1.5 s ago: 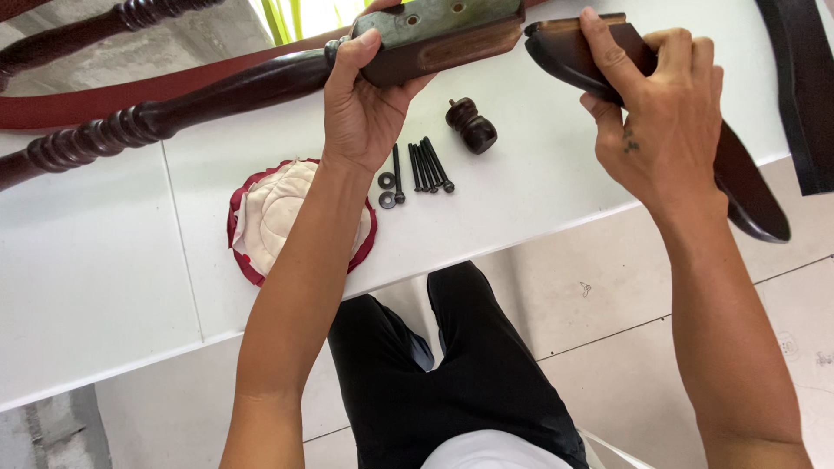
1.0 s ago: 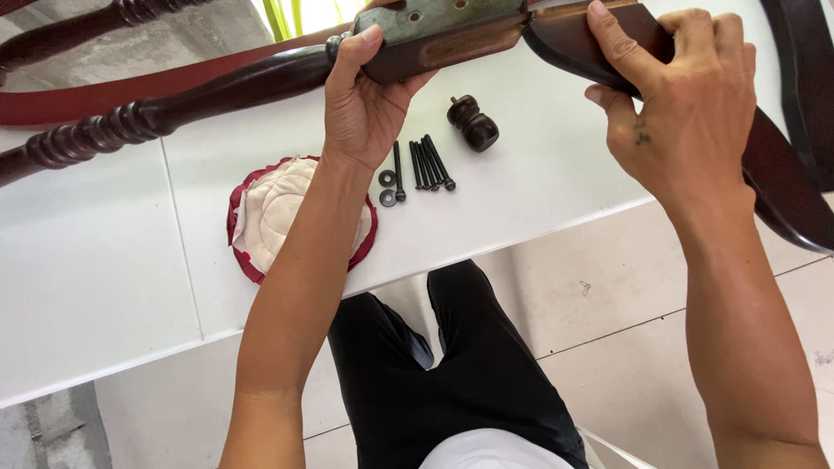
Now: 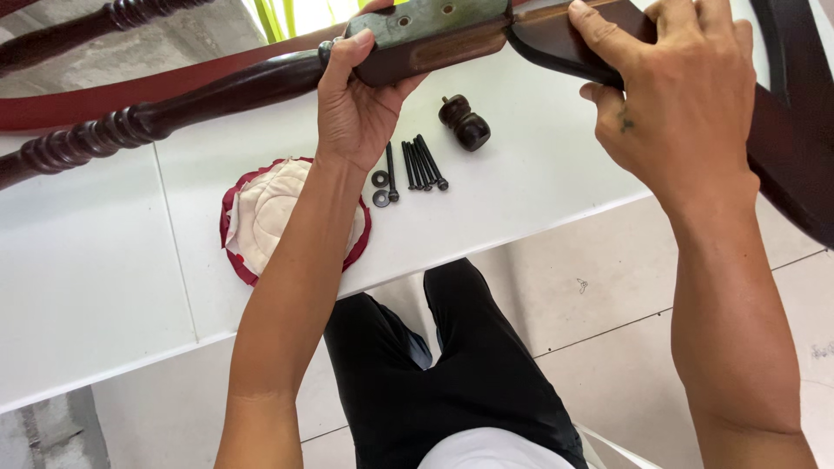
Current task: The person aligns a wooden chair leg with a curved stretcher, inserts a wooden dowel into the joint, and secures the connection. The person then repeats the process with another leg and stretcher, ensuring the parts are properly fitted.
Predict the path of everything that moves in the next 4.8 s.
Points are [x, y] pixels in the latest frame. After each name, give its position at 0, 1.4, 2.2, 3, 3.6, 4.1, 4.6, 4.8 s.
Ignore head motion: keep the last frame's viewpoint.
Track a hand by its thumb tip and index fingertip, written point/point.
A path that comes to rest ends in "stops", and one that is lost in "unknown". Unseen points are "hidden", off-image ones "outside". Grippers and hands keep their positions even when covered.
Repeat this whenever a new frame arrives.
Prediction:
curved dark wooden leg: [704, 102] [709, 105] [699, 99] [702, 100] [697, 101] [661, 106] [643, 106] [637, 109]
right hand: [602, 85]/[589, 24] [584, 77]/outside [585, 71]/outside [585, 73]/outside [562, 78]/[582, 12] [529, 86]/outside [522, 94]/[539, 16] [528, 96]/[541, 42]

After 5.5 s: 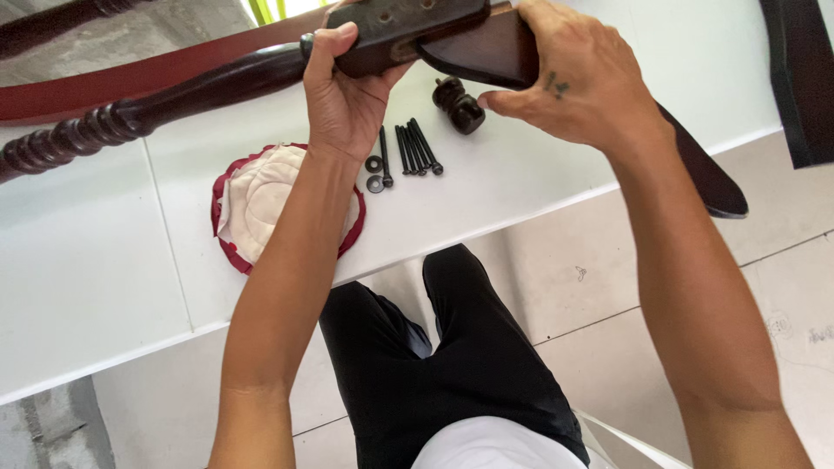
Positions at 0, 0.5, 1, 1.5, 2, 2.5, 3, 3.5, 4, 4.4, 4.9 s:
curved dark wooden leg: [610, 102] [581, 98] [586, 117] [581, 110] [574, 113] [571, 111] [568, 116] [567, 120] [556, 120] [544, 102] [536, 98]
left hand: [351, 36]/[372, 0] [355, 36]/[371, 1] [352, 34]/[371, 7] [350, 33]/[369, 4] [347, 39]/outside [344, 35]/[361, 4] [345, 27]/outside [349, 30]/outside [350, 30]/[380, 28] [346, 21]/[376, 18] [344, 23]/[369, 22]
right hand: [497, 101]/[510, 23] [490, 110]/[510, 47] [490, 114]/[509, 59] [482, 113]/[505, 53] [500, 117]/[493, 12] [496, 118]/[498, 0] [490, 118]/[499, 2] [493, 118]/[505, 7] [486, 119]/[494, 6] [489, 132]/[493, 75] [453, 150]/[459, 92]

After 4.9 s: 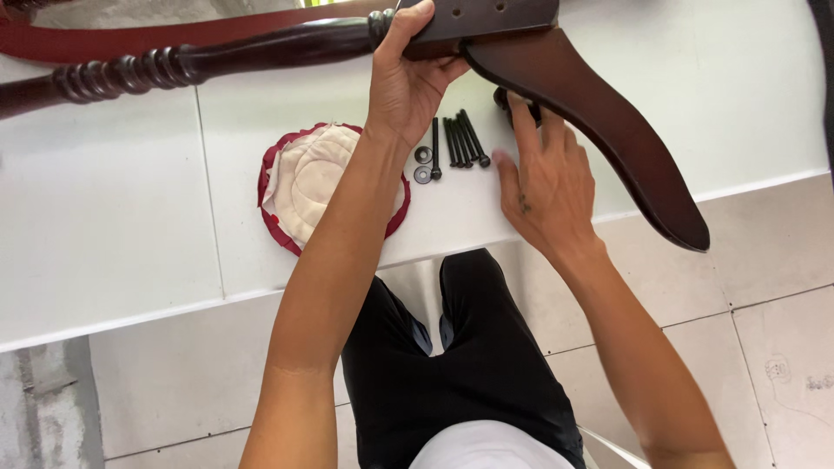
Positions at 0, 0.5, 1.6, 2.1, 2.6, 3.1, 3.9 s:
curved dark wooden leg: [605, 117] [605, 113] [600, 112] [601, 111] [599, 112] [596, 113] [596, 132]
dark wooden knob with dowel: [513, 104] [520, 115] [493, 140] [492, 143] [496, 141] [506, 138] [606, 16]
left hand: [422, 13]/[446, 15] [417, 12]/[443, 17] [405, 14]/[432, 22] [403, 14]/[432, 21] [403, 13]/[433, 19] [405, 15]/[431, 24] [412, 32]/outside
right hand: [505, 156]/[523, 99] [512, 139]/[540, 95] [484, 163]/[503, 124] [485, 167]/[502, 128] [489, 160]/[505, 129] [499, 160]/[515, 121] [651, 8]/[640, 1]

